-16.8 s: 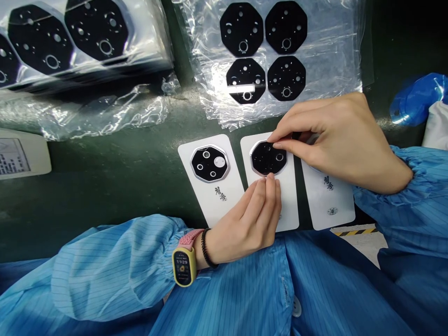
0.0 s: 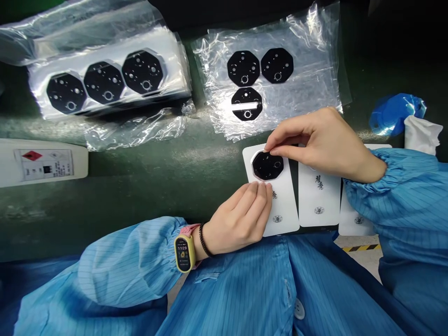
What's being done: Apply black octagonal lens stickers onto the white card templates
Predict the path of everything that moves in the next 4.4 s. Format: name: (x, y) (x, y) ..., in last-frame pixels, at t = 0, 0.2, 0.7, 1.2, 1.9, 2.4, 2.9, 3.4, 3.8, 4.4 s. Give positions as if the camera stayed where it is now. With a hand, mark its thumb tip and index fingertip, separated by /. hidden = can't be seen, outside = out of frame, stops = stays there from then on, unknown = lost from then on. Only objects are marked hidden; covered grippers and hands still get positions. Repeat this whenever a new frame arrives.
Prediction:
left hand: (266, 199)/(271, 187) (266, 198)/(271, 187) (265, 196)/(271, 188) (263, 195)/(271, 186) (263, 195)/(270, 187) (263, 194)/(271, 187) (263, 196)/(271, 188) (264, 200)/(271, 191) (262, 198)/(270, 188) (272, 204)/(279, 195)
right hand: (268, 149)/(263, 155) (267, 148)/(263, 155) (269, 146)/(263, 153) (271, 145)/(264, 155) (275, 148)/(252, 151) (278, 154)/(257, 153) (276, 155)/(261, 160) (265, 163)/(255, 162) (301, 152)/(277, 151) (326, 186)/(289, 169)

